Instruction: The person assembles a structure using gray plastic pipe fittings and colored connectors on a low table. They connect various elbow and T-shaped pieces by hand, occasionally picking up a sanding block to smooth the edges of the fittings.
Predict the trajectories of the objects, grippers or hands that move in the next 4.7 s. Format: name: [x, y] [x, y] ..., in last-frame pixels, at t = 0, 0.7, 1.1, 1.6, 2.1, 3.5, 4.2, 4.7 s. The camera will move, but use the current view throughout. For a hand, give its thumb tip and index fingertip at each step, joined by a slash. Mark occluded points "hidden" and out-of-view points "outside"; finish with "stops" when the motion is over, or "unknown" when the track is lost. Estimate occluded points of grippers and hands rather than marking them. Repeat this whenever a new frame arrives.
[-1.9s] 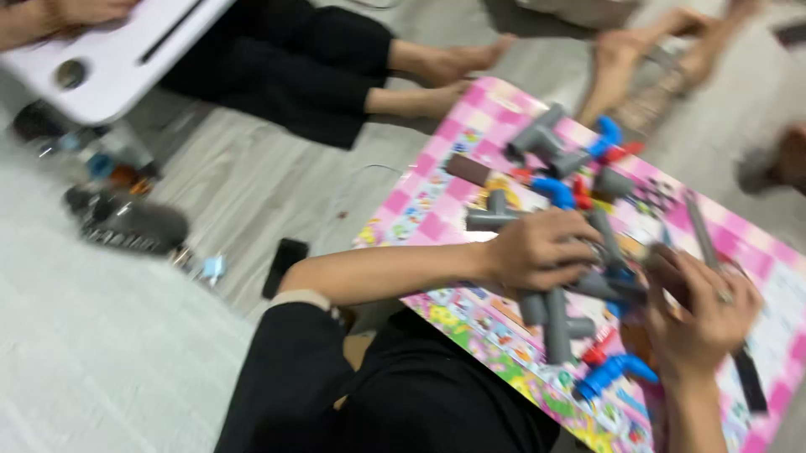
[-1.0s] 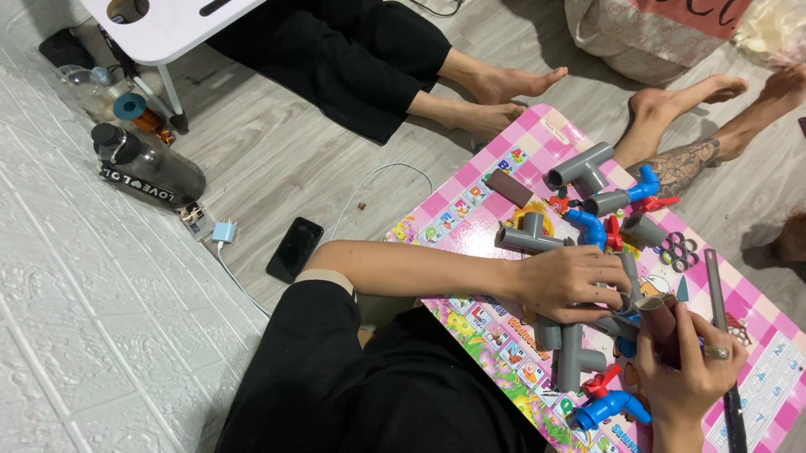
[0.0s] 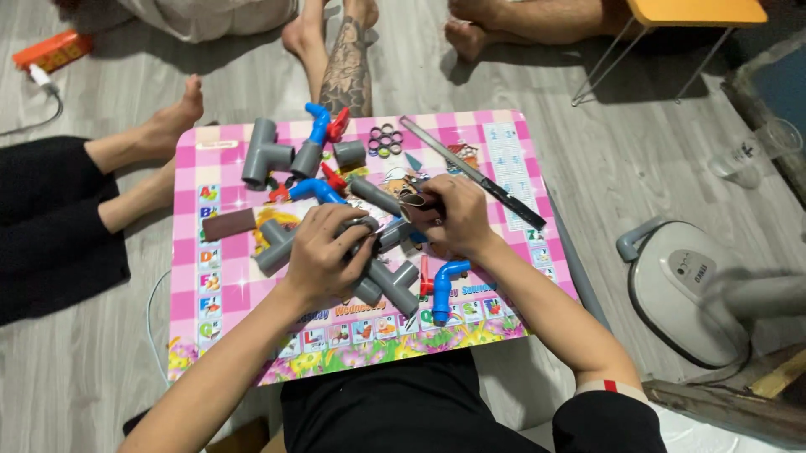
folded brown sandpaper: [419, 205] [413, 204] [407, 211] [403, 213] [401, 214] [412, 212] [420, 206] [422, 206]
right hand: [415, 208]/[424, 190] [419, 208]/[411, 203] [412, 217]/[412, 212] [408, 211]/[411, 210] [407, 212]/[410, 211] [405, 232]/[418, 209] [407, 215]/[418, 180] [409, 215]/[418, 183]

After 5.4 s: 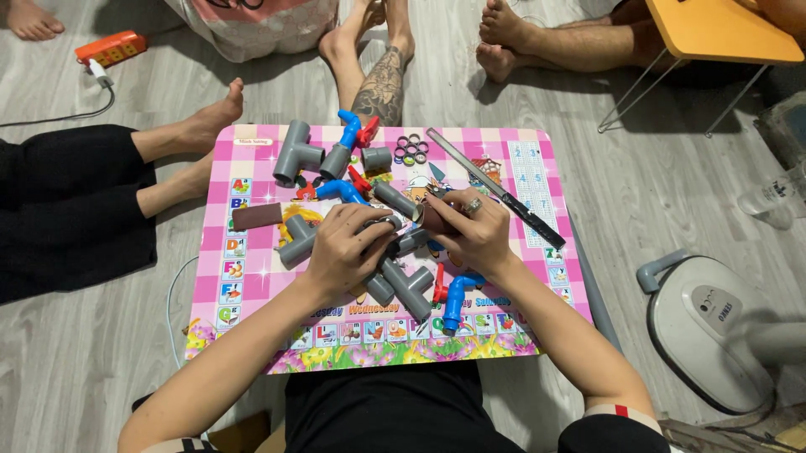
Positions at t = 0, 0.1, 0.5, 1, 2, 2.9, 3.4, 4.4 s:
folded brown sandpaper: [435, 215] [433, 216] [436, 217] [438, 214] [438, 221] [435, 231] [431, 232] [427, 232]
right hand: [425, 220]/[427, 195] [425, 219]/[426, 195] [429, 221]/[430, 199] [429, 218]/[432, 194] [428, 224]/[431, 204] [423, 237]/[422, 215] stops

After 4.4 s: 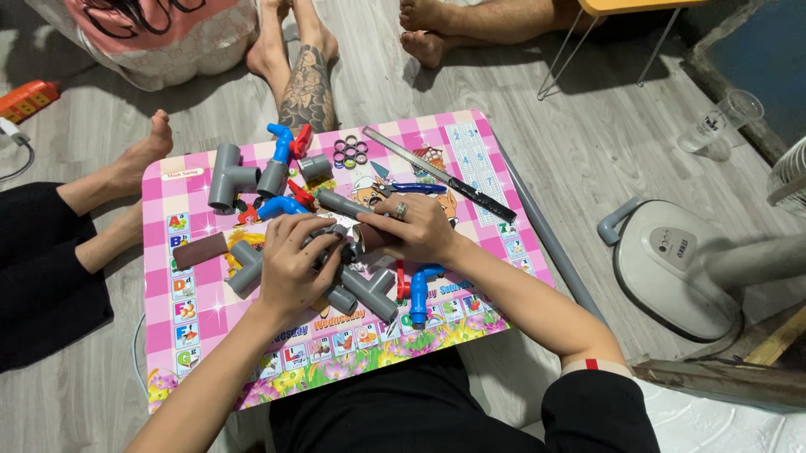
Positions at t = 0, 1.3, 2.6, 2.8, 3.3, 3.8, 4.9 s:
folded brown sandpaper: [373, 234] [417, 164] [428, 163] [404, 191] [376, 226] [363, 221] [361, 221]
right hand: [368, 239]/[359, 216] [411, 180]/[413, 148] [449, 182]/[423, 134] [400, 206]/[388, 172] [384, 230]/[373, 214] [377, 224]/[362, 220] [373, 221]/[361, 220]

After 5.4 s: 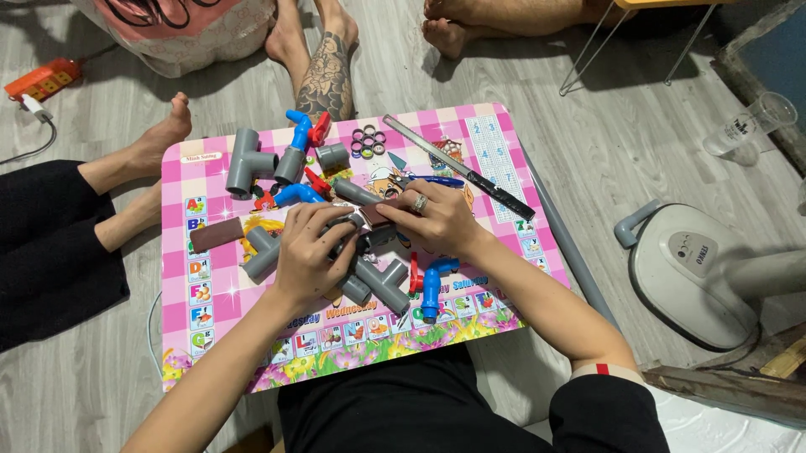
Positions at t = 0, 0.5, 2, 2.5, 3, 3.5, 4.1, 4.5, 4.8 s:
folded brown sandpaper: [377, 214] [377, 216] [373, 228] [364, 238] [362, 238] [366, 243] [371, 250] [374, 251] [381, 240]
right hand: [390, 214]/[380, 209] [391, 217]/[382, 210] [382, 231]/[362, 224] [364, 231]/[354, 228] [373, 233]/[353, 226] [368, 248]/[361, 240] [379, 249]/[365, 240] [389, 249]/[368, 240] [383, 244]/[373, 232]

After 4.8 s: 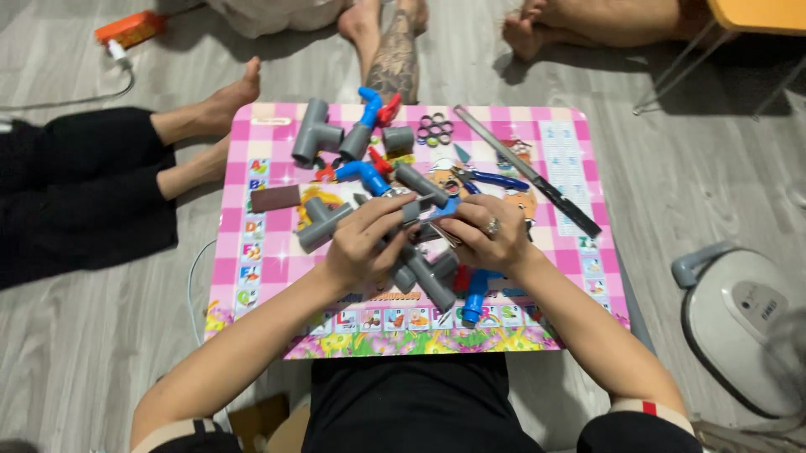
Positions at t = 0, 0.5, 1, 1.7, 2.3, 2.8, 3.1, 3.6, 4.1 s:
folded brown sandpaper: [446, 230] [429, 237] [427, 235] [435, 237] [439, 232] [443, 209] stops
left hand: [416, 225]/[410, 218] [412, 225]/[423, 216] [412, 225]/[422, 214] [420, 233]/[421, 227] [419, 244]/[421, 241] [412, 218]/[419, 214] [418, 228]/[430, 225] [417, 231]/[435, 228] [433, 237]/[423, 203]
right hand: [448, 235]/[439, 220] [443, 239]/[426, 228] [439, 232]/[423, 225] [445, 239]/[428, 229] [444, 241]/[430, 224] [453, 221]/[440, 208] [450, 220]/[441, 221] [440, 218]/[441, 224] [436, 220]/[443, 227]

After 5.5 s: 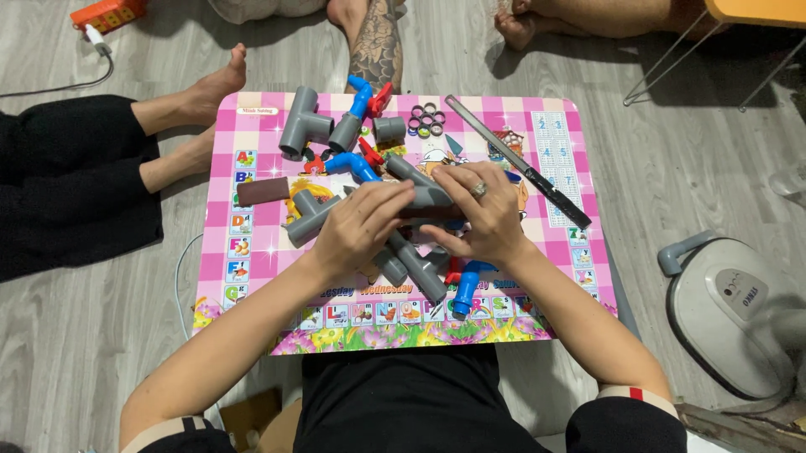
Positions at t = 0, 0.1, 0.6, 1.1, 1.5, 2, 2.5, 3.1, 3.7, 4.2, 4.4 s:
folded brown sandpaper: [428, 215] [437, 220] [426, 222] [417, 217] [418, 219] [420, 227] [416, 225] [414, 218] [416, 201] [424, 197] [430, 204]
short gray pipe piece with angled cut: [427, 198] [434, 207] [428, 210] [418, 206] [417, 210] [420, 218] [417, 217] [423, 211] [439, 196] hidden hidden
left hand: [405, 219]/[416, 188] [410, 226]/[427, 202] [411, 222]/[432, 201] [411, 218]/[418, 194] [407, 218]/[417, 205] [406, 226]/[417, 218] [408, 218]/[409, 217] [398, 218]/[402, 208] [399, 195]/[398, 193] [419, 184]/[419, 182] [419, 193]/[422, 194]
right hand: [420, 225]/[431, 171] [423, 223]/[429, 175] [429, 223]/[422, 194] [420, 232]/[417, 196] [422, 227]/[416, 197] [425, 226]/[418, 201] [418, 227]/[414, 201] [425, 222]/[423, 192] [436, 207]/[436, 176] [433, 191]/[425, 173] [438, 201]/[427, 182]

